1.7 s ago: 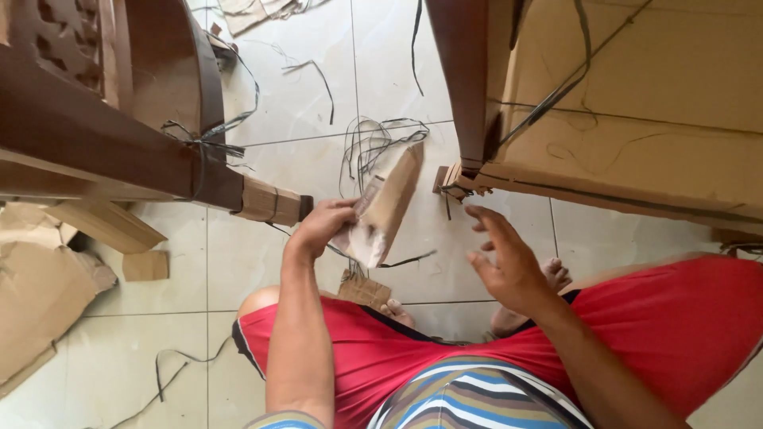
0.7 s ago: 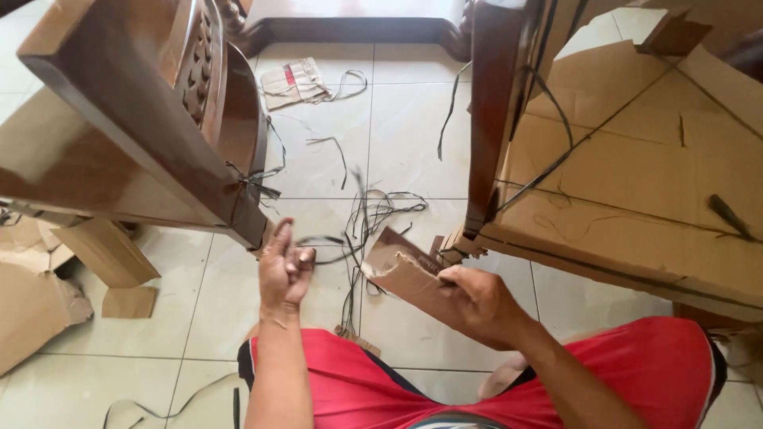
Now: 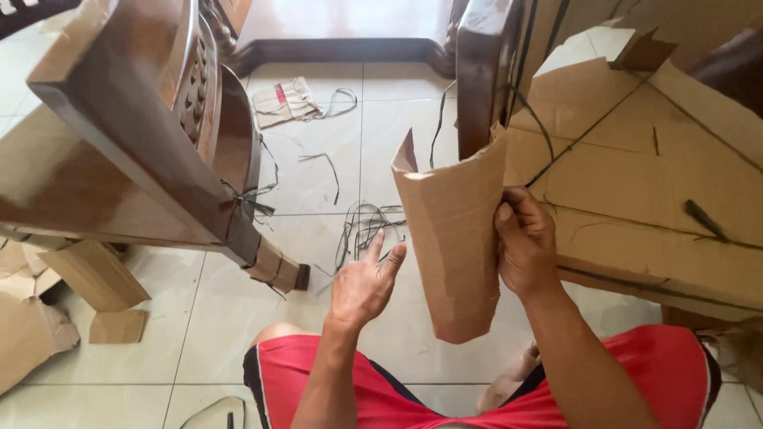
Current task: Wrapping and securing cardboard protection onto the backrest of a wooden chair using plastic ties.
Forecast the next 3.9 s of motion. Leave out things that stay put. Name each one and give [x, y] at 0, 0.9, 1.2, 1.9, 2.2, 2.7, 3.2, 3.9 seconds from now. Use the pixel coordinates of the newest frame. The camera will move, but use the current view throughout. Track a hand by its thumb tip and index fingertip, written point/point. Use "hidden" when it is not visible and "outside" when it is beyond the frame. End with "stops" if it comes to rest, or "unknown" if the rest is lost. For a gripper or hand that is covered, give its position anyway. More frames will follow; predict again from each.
curved brown cardboard piece: [455, 238] [461, 134] [481, 109] [513, 87] [527, 104] [505, 87] [491, 112] [485, 113]
black plastic tie: [531, 113] [526, 127] [533, 136] [478, 86] [478, 86] [462, 150] [479, 167] [471, 184]
left hand: [405, 249]/[387, 228] [486, 192]/[443, 170] [508, 162]/[460, 144] [489, 209]/[455, 129] [440, 136]/[410, 95] [452, 152]/[443, 181] [485, 163]/[487, 199] [471, 201]/[480, 219]
right hand: [502, 204]/[491, 198] [539, 158]/[526, 145] [539, 171]/[550, 142] [457, 158]/[530, 132] [488, 153]/[536, 142] [476, 155]/[530, 137] [513, 200]/[491, 189] [507, 202]/[502, 179]

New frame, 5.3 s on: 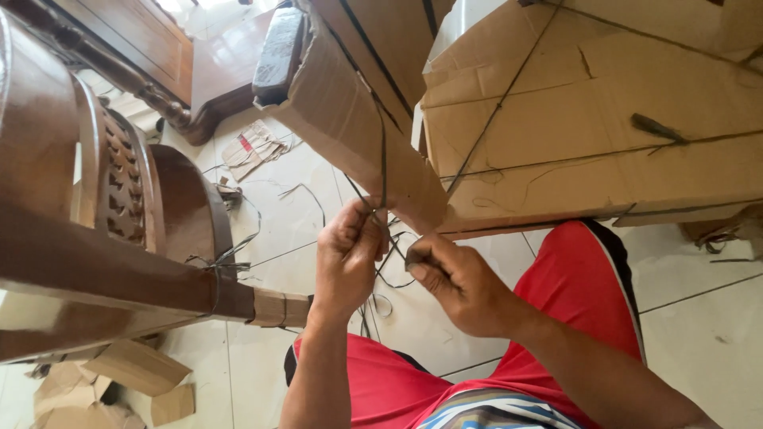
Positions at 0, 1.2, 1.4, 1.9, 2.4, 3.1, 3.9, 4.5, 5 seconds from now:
black plastic tie: [381, 214] [394, 208] [393, 200] [381, 204] [374, 203] [370, 189] [358, 185] [369, 209] [378, 203]
left hand: [377, 213]/[389, 202] [377, 220]/[391, 207] [403, 209]/[409, 205] [374, 205]/[384, 215] [362, 199]/[369, 208] [366, 199]/[363, 195] [366, 217]/[329, 198] [375, 208]/[372, 201] [368, 210]/[378, 197]
right hand: [415, 261]/[407, 265] [401, 208]/[392, 208] [400, 211]/[399, 213] [410, 226]/[405, 199] [396, 235]/[386, 196] [402, 202]/[377, 186] [366, 193]/[363, 190] [414, 216]/[394, 224] [394, 224]/[405, 224]

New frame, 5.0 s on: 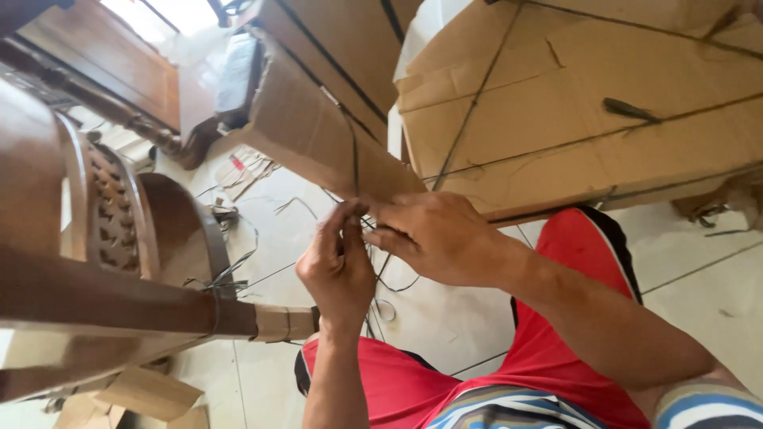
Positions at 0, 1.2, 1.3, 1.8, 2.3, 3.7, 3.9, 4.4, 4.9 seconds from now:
black plastic tie: [358, 209] [321, 176] [322, 179] [313, 187] [321, 187] [319, 195] [318, 194] [316, 188] [313, 180]
left hand: [347, 217]/[354, 203] [308, 195]/[317, 186] [311, 197]/[320, 190] [308, 205]/[309, 201] [335, 210]/[345, 222] [315, 196]/[316, 199] [318, 204]/[324, 204] [305, 194]/[310, 198] [292, 193]/[294, 194]
right hand: [373, 228]/[385, 226] [425, 135]/[414, 169] [410, 143]/[398, 167] [359, 206]/[335, 193] [352, 225]/[317, 194] [347, 252]/[330, 241] [338, 257]/[330, 251] [376, 218]/[346, 208] [379, 202]/[357, 176]

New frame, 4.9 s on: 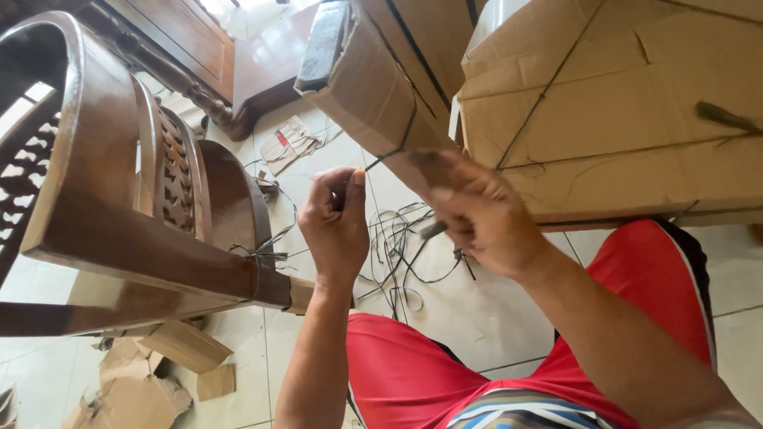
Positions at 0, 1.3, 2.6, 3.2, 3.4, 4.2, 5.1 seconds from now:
curved brown cardboard piece: [384, 113] [384, 113] [384, 113] [384, 113] [384, 113] [384, 113] [485, 119]
black plastic tie: [381, 161] [379, 168] [395, 165] [392, 162] [392, 162] hidden [405, 149]
cardboard-wrapped wooden chair: [638, 107] [638, 107] [638, 107] [638, 107] [638, 107] [638, 107] [655, 116]
left hand: [354, 172]/[357, 174] [362, 186]/[351, 173] [372, 204]/[322, 175] [451, 336]/[444, 317] [470, 348]/[461, 328] [485, 224]/[501, 233] [454, 224]/[479, 204]
right hand: [442, 190]/[423, 162] [398, 195]/[380, 171] [451, 144]/[448, 132] [512, 228]/[511, 187] [513, 237]/[505, 192] [578, 298]/[568, 275] outside

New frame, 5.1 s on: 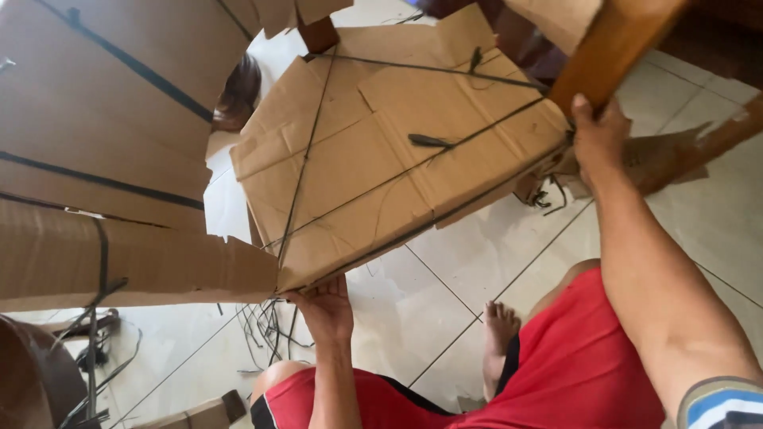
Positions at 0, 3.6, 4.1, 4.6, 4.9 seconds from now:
curved brown cardboard piece: [113, 262] hidden hidden hidden [161, 239]
cardboard-wrapped wooden chair: [387, 149] hidden hidden [377, 201] [377, 201]
long black plastic tie: hidden outside [247, 428] [344, 290] [369, 302]
left hand: [280, 294]/[305, 260] outside [301, 333]/[272, 322] [343, 296]/[338, 276] [360, 297]/[361, 284]

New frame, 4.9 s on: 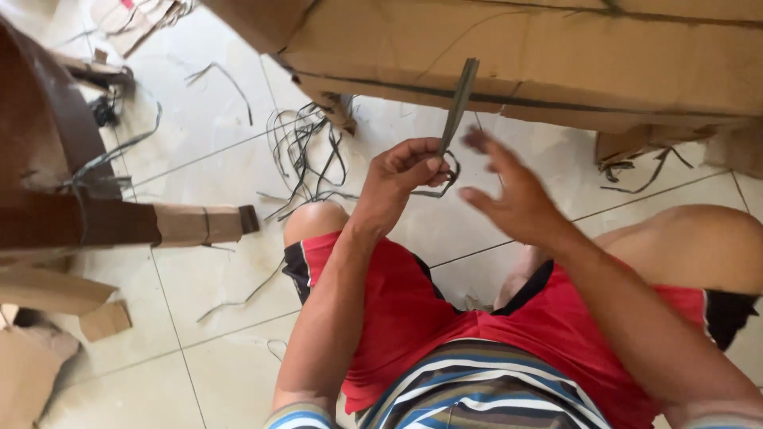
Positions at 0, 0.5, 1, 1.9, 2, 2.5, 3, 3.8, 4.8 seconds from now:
long black plastic tie: [444, 173] [420, 180] [423, 181] [433, 165] [451, 194] [456, 198] [467, 195] [760, 225] outside
left hand: [438, 162]/[441, 146] [346, 137]/[356, 139] [385, 167]/[387, 165] [346, 168]/[328, 141] [437, 206]/[441, 166] [439, 189]/[444, 193] [403, 145]/[405, 154] outside outside
right hand: [460, 193]/[471, 134] [514, 143]/[506, 151] [467, 198]/[476, 135] [497, 179]/[496, 188] [475, 198]/[474, 205] [467, 202]/[449, 201] [499, 216]/[496, 214] [741, 243]/[701, 243] outside

